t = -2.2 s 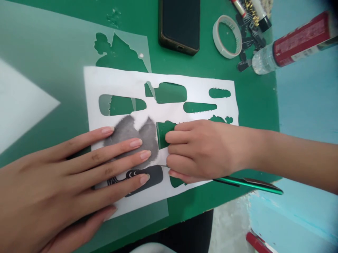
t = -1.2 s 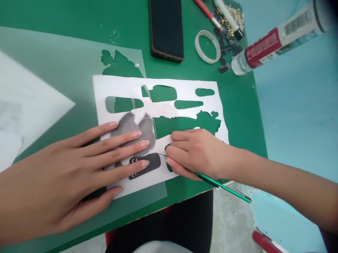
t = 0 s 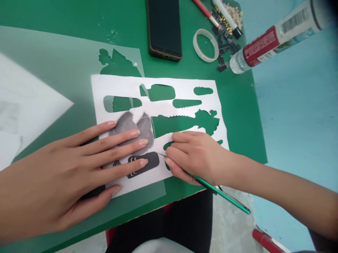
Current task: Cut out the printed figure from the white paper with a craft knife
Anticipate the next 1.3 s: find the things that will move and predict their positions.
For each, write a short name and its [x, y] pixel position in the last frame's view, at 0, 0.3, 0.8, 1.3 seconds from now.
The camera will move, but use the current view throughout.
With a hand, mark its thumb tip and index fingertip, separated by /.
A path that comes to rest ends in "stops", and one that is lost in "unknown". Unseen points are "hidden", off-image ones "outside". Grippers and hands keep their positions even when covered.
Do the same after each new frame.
green craft knife: [205, 183] [199, 195] [197, 197] [190, 208]
right hand: [165, 157]/[181, 168] [164, 160]/[176, 174] [166, 161]/[176, 176] [165, 163]/[173, 180]

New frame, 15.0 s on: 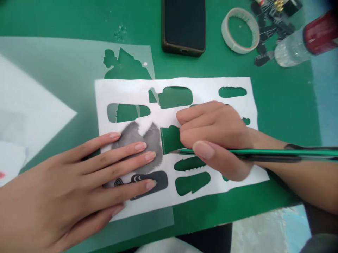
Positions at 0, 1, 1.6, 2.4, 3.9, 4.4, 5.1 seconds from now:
green craft knife: [251, 153] [243, 165] [257, 165] outside [241, 235] [221, 212] [231, 225]
right hand: [192, 141]/[226, 159] [209, 123]/[218, 146] [230, 119]/[213, 138] [212, 200]/[199, 207] [178, 180]/[185, 193] [176, 178]/[188, 195] [179, 178]/[193, 202]

